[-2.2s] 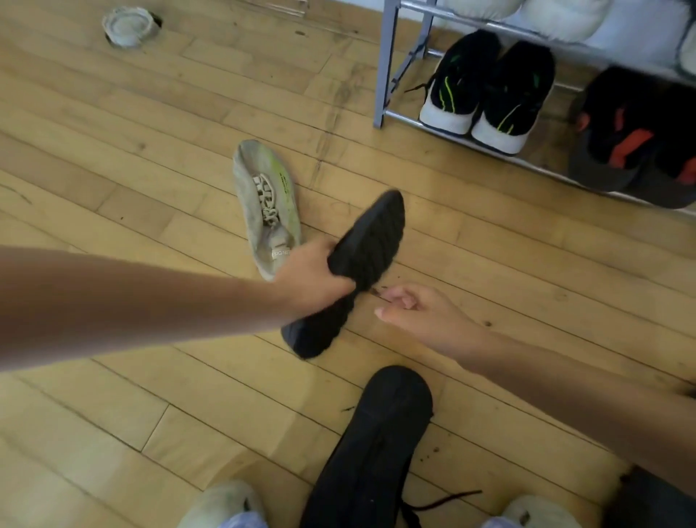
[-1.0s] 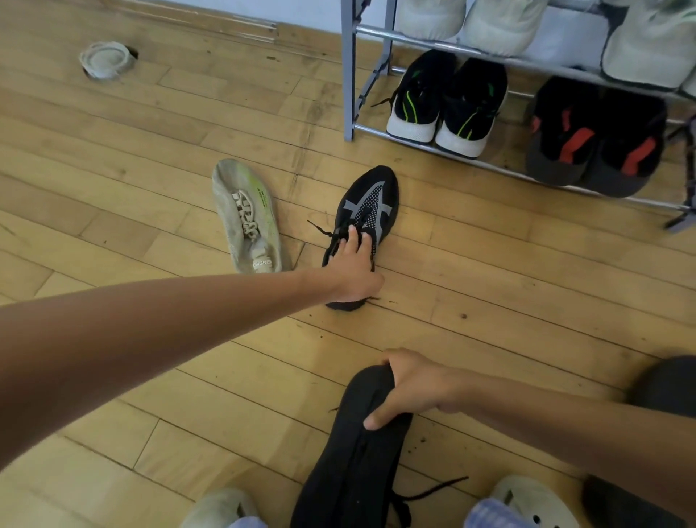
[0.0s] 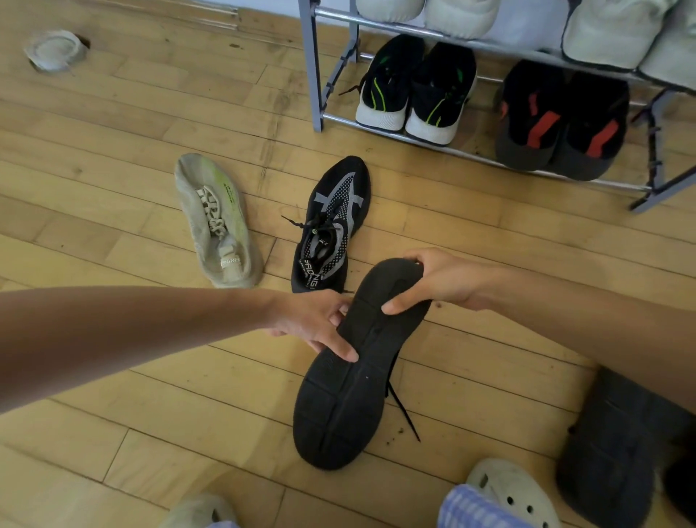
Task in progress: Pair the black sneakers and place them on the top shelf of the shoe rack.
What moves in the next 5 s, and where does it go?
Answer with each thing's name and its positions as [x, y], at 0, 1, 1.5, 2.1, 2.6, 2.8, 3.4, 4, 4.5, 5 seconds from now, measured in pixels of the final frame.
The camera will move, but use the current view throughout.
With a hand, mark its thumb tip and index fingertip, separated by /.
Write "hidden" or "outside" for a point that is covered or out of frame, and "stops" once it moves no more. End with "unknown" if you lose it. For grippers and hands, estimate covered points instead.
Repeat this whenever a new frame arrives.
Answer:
black sneaker with orange toe marks: [359, 363] [425, 203] [498, 215] [651, 307] [657, 303] [642, 304] [692, 297] [680, 295] [670, 293] [629, 302]
black sneaker with orange toe marks: [617, 444] [617, 444] [617, 444] [617, 444] [617, 444] [612, 427] [682, 378] [577, 284] [669, 330] [607, 357]
left hand: [353, 359]/[367, 328] [400, 226]/[390, 144] [446, 250]/[446, 174] [548, 316]/[592, 289] [546, 321]/[581, 284] [543, 324]/[564, 281] [589, 298]/[593, 249] [575, 291]/[575, 264] [603, 290]/[585, 241] [564, 321]/[558, 266]
right hand: [381, 312]/[384, 275] [430, 206]/[451, 171] [479, 227]/[500, 208] [575, 311]/[603, 301] [593, 375]/[682, 363] [597, 387]/[638, 373] outside [619, 292]/[655, 260] outside [646, 364]/[676, 340]

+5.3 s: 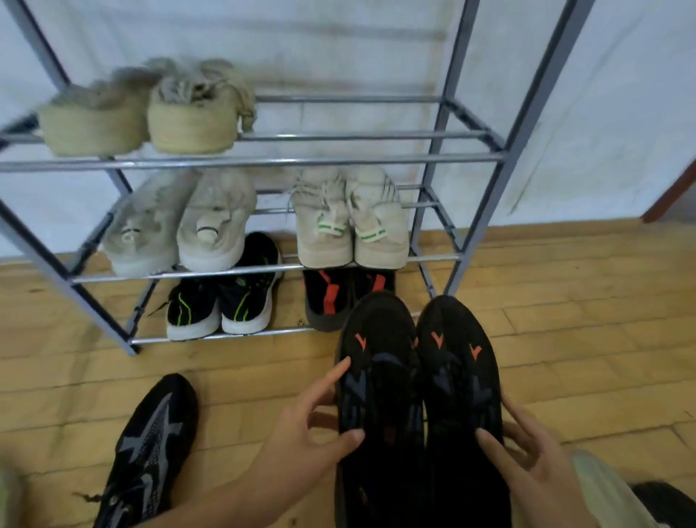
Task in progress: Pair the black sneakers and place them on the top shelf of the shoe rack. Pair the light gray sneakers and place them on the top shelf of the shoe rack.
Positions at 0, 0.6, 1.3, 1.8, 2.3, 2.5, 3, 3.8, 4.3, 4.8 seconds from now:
black sneaker with orange toe marks: [381, 419] [243, 232] [340, 119] hidden hidden hidden hidden hidden hidden hidden
black sneaker with orange toe marks: [462, 419] [413, 237] [412, 122] hidden hidden hidden hidden hidden hidden hidden
light gray sneaker with lime stripe and laces: [9, 495] [9, 495] [9, 495] [9, 495] [9, 495] [9, 495] [9, 495] [9, 495] outside outside
light gray sneaker with lime stripe and tongue logo: [609, 495] [609, 495] [609, 495] [609, 495] outside [550, 514] [325, 405] outside outside outside
left hand: [361, 437]/[356, 361] [250, 255]/[225, 140] [326, 113]/[321, 107] [302, 286]/[301, 234] [360, 487]/[374, 426] [374, 482]/[367, 411] [302, 413]/[299, 373] outside outside outside
right hand: [455, 434]/[479, 389] [422, 233]/[449, 158] [417, 102]/[423, 108] [577, 411]/[579, 371] outside/[611, 527] [502, 522]/[531, 442] [297, 430]/[327, 362] outside outside outside

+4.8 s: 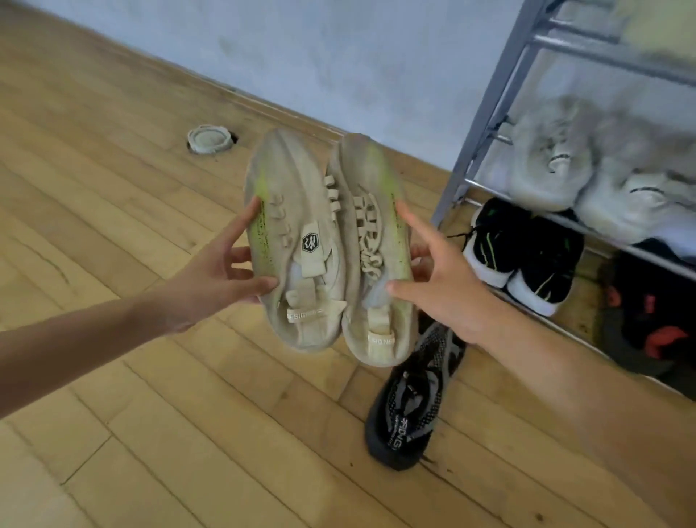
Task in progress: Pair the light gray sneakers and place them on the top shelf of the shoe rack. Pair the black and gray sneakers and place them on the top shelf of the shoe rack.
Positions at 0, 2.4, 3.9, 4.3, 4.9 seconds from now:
black and gray mesh sneaker: [416, 386] [416, 386] outside outside outside
left hand: [286, 293]/[263, 195] [558, 245]/[553, 197] outside outside outside
right hand: [383, 287]/[391, 195] outside outside outside outside

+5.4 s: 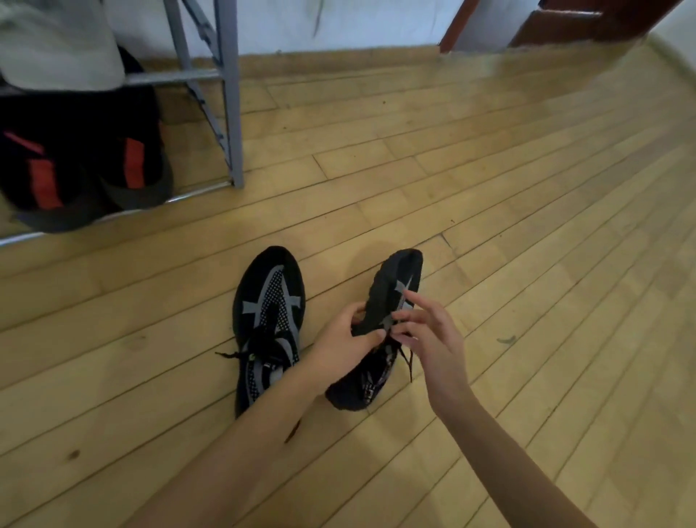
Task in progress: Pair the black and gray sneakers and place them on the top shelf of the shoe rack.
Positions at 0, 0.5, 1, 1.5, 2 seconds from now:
black and gray mesh sneaker: [269, 335] [269, 335] [271, 347] [197, 257] hidden
black and gray mesh sneaker: [378, 329] [360, 316] [340, 338] [296, 246] hidden
left hand: [387, 328]/[381, 304] [345, 322]/[331, 278] [277, 369]/[242, 317] [193, 303]/[140, 204] unknown
right hand: [406, 324]/[403, 292] [381, 337]/[395, 286] [346, 357]/[368, 307] [311, 282]/[340, 201] unknown

